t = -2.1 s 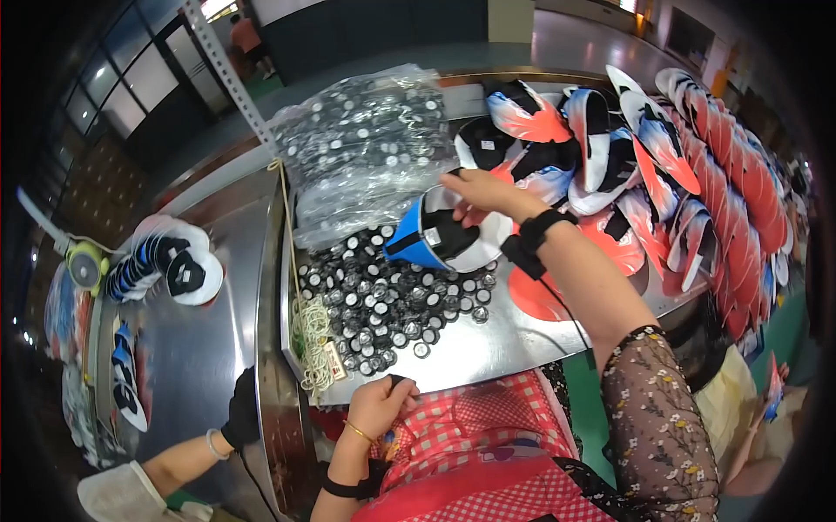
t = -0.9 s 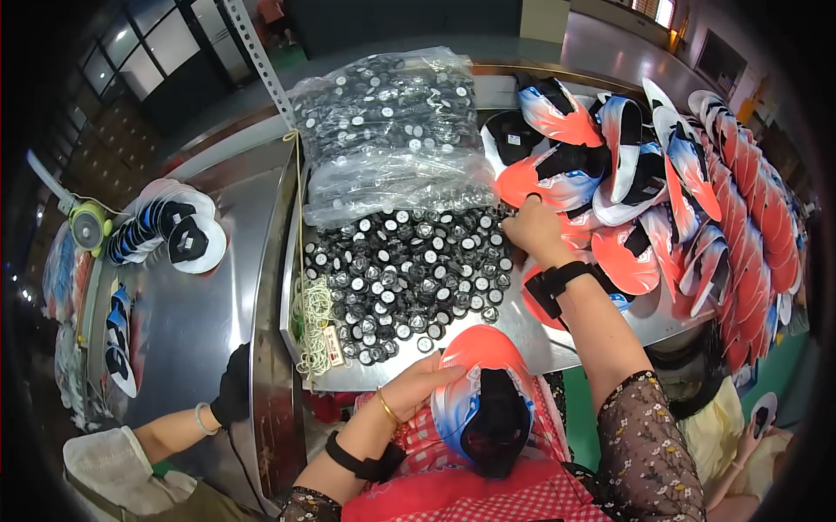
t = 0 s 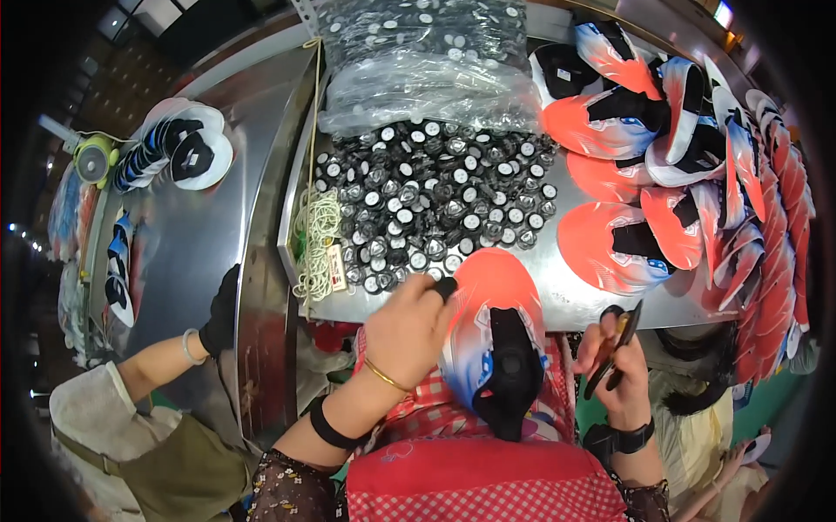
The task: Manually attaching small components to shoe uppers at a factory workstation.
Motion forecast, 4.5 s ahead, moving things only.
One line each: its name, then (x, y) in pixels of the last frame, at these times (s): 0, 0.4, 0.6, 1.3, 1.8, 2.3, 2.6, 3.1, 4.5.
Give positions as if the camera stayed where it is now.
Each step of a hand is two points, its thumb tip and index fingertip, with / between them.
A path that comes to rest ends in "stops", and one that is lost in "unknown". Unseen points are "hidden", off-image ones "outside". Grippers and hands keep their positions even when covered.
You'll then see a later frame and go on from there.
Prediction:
black and gold thread snips: (614, 350) (627, 335) (581, 373) (466, 440) (594, 287) (539, 299) (551, 303) (553, 296) (561, 368)
round black lacing dial: hidden hidden hidden (516, 309) (500, 300) (469, 266) (474, 267) (482, 273) (501, 327)
left hand: (458, 311)/(447, 302) (426, 297)/(425, 289) (426, 287)/(423, 280) (497, 310)/(501, 276) (493, 300)/(496, 274) (456, 267)/(469, 247) (465, 270)/(471, 249) (475, 275)/(478, 254) (496, 329)/(485, 274)
right hand: (609, 350)/(597, 325) (593, 375)/(598, 355) (494, 398)/(482, 391) (476, 431)/(468, 414) (538, 299)/(545, 286) (508, 297)/(520, 293) (511, 301)/(526, 294) (508, 305)/(524, 265) (541, 378)/(544, 360)

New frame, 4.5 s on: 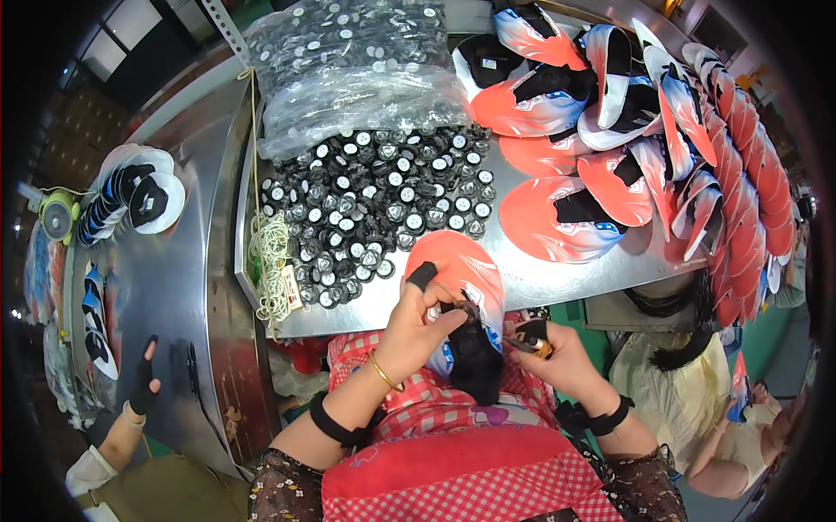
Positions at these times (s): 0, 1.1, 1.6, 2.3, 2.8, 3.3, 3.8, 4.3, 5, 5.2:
black and gold thread snips: (533, 345) (503, 290) (499, 303) (485, 262) (494, 286) (505, 286) (511, 288) (498, 290) (531, 263) (496, 292)
round black lacing dial: (464, 313) (435, 273) (440, 275) (418, 249) (450, 277) (448, 275) (435, 278) (439, 273) (473, 280) (452, 278)
left hand: (459, 316)/(440, 264) (425, 273)/(432, 248) (429, 271)/(435, 252) (419, 257)/(405, 234) (447, 282)/(424, 242) (446, 280)/(424, 242) (435, 284)/(412, 245) (436, 279)/(412, 242) (465, 281)/(448, 262) (450, 286)/(445, 277)
right hand: (514, 357)/(514, 339) (478, 293)/(483, 285) (477, 309)/(482, 297) (462, 276)/(469, 261) (470, 298)/(479, 279) (473, 298)/(483, 283) (483, 298)/(486, 290) (476, 296)/(483, 279) (499, 276)/(503, 266) (474, 300)/(490, 294)

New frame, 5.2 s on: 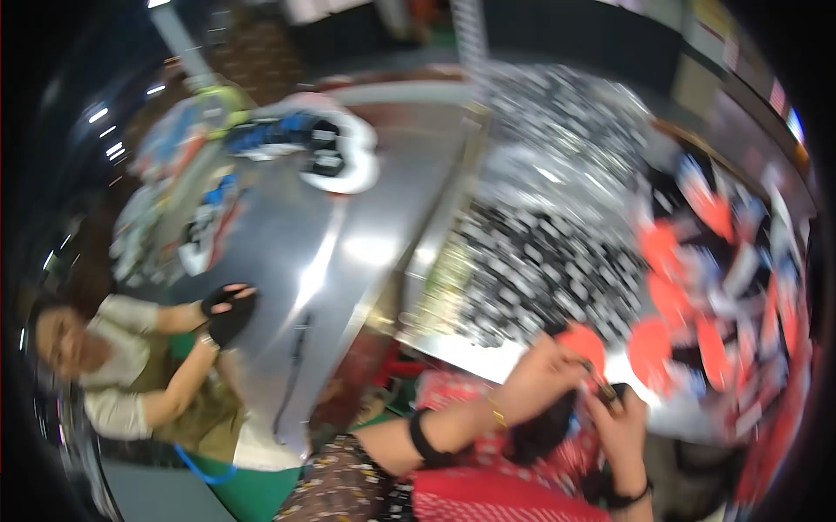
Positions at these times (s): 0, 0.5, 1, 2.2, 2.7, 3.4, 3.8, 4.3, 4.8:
black and gold thread snips: (607, 394) (619, 390) (637, 358) (627, 393) (596, 409) (598, 411) (599, 399) (609, 392) (619, 403)
round black lacing dial: (584, 369) (577, 390) hidden hidden hidden hidden hidden hidden hidden
left hand: (582, 375)/(578, 366) (571, 395)/(575, 348) (594, 409)/(599, 379) (594, 383)/(595, 383) (591, 386)/(592, 383) (591, 389)/(590, 386) (588, 398)/(588, 393) (595, 396)/(591, 403) (585, 400)/(592, 384)
right hand: (590, 393)/(602, 394) (589, 391)/(601, 377) (616, 356)/(622, 354) (602, 397)/(604, 391) (608, 415)/(609, 396) (606, 416)/(612, 399) (606, 410)/(610, 383) (610, 404)/(618, 398) (596, 393)/(610, 383)

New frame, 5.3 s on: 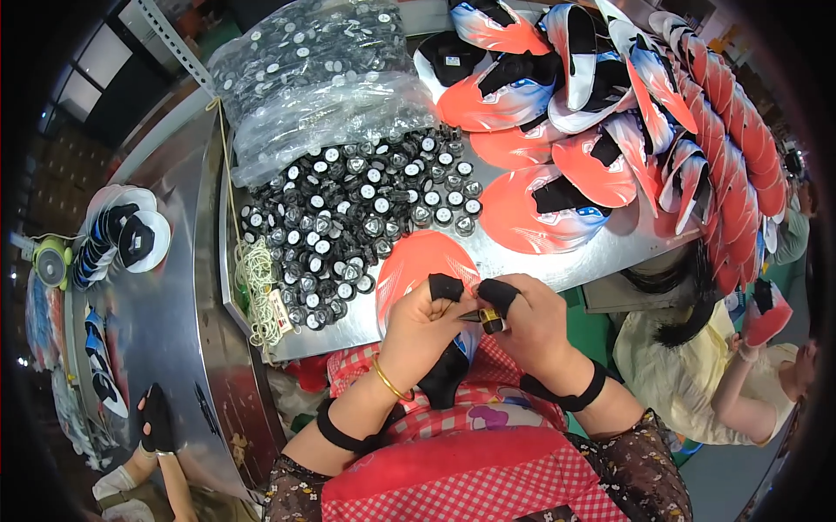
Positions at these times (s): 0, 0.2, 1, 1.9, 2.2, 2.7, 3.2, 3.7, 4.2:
black and gold thread snips: (483, 317) (530, 302) (499, 301) (522, 277) (526, 262) (499, 274) (517, 292) (490, 314) (495, 316)
left hand: (468, 302)/(466, 300) (463, 301)/(465, 299) (469, 301)/(467, 299) (464, 300)/(477, 309) (455, 260)/(483, 277) (480, 292)/(488, 336) (473, 316)/(462, 366) (482, 336)/(432, 368) (482, 339)/(451, 384)
right hand: (495, 310)/(490, 292) (493, 298)/(493, 287) (505, 308)/(492, 284) (524, 275)/(523, 263) (515, 258)/(513, 238) (491, 272)/(491, 252) (495, 303)/(478, 287) (503, 288)/(466, 309) (509, 288)/(470, 313)

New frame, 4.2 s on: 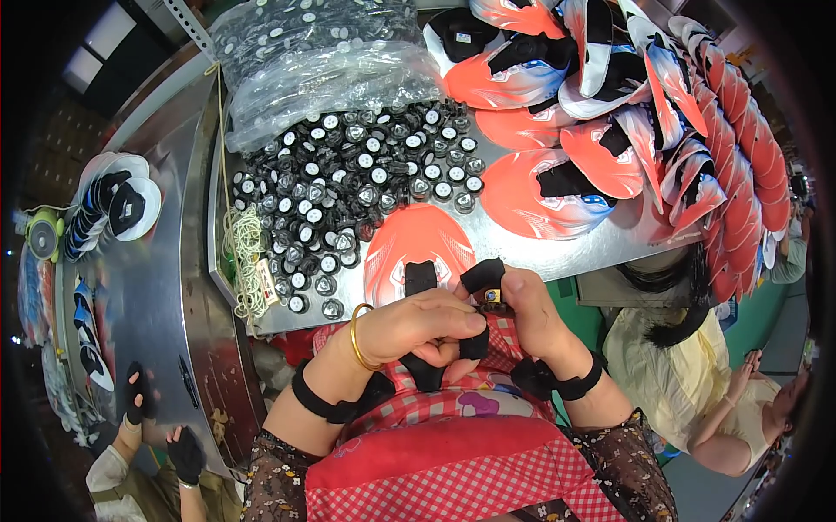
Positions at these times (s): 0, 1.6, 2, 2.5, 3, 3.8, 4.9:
coral, blue and black shoe upper: (421, 284) (421, 284) (421, 284) (455, 327) (460, 331) (379, 296) (140, 483)
coral, blue and black shoe upper: (543, 194) (543, 194) (543, 194) (543, 194) (543, 194) (543, 194) (601, 202)
black and gold thread snips: (491, 296) (532, 354) (474, 346) (548, 293) (523, 297) (463, 355) (618, 250)
round black lacing dial: hidden (428, 268) (434, 255) (514, 290) hidden hidden hidden
left hand: (476, 320)/(441, 365) (440, 270)/(444, 269) (443, 259)/(441, 259) (422, 357)/(434, 316) (444, 320)/(439, 309) (320, 321)/(334, 303) (549, 310)/(522, 218)
right hand: (508, 268)/(464, 292) (467, 385)/(470, 337) (455, 368)/(454, 340) (514, 298)/(523, 272) (490, 307)/(494, 287) (463, 342)/(461, 300) (592, 255)/(595, 242)

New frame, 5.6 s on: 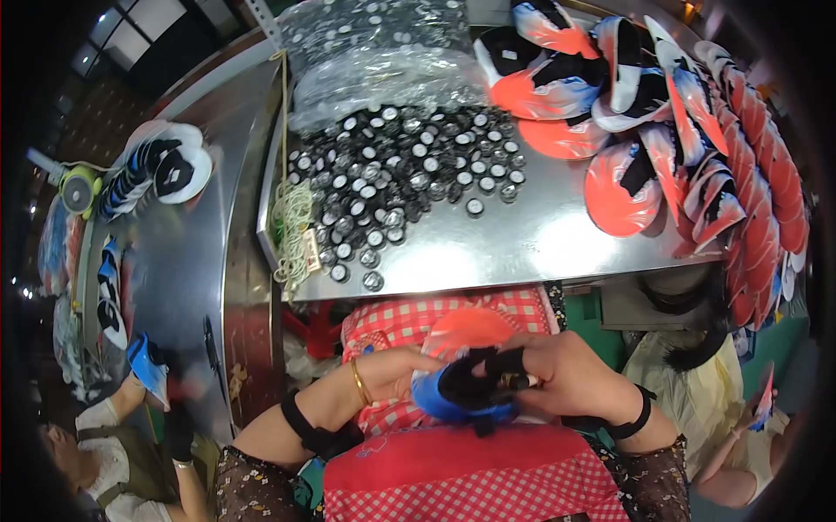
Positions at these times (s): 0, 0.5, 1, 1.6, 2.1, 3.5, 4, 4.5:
coral, blue and black shoe upper: (468, 371) (456, 324) (427, 328) (434, 317) stops
black and gold thread snips: (515, 381) (668, 204) (452, 317) (484, 295) (470, 299) (541, 275) (523, 283) (515, 292)
round black lacing dial: (372, 281) (372, 281) (377, 278) (410, 255) (428, 260) (450, 285) (466, 292) (445, 273)
left hand: (444, 362)/(461, 367) (413, 301)/(405, 328) (384, 293)/(367, 278) (402, 262)/(406, 240) (419, 265)/(421, 248) (445, 298)/(417, 229) (464, 300)/(445, 246) (440, 277)/(447, 258)
right hand: (517, 384)/(489, 366) (624, 208)/(625, 195) (459, 319)/(452, 308) (457, 294)/(477, 295) (452, 296)/(477, 296) (506, 280)/(511, 269) (488, 295)/(492, 284) (484, 287)/(498, 280)

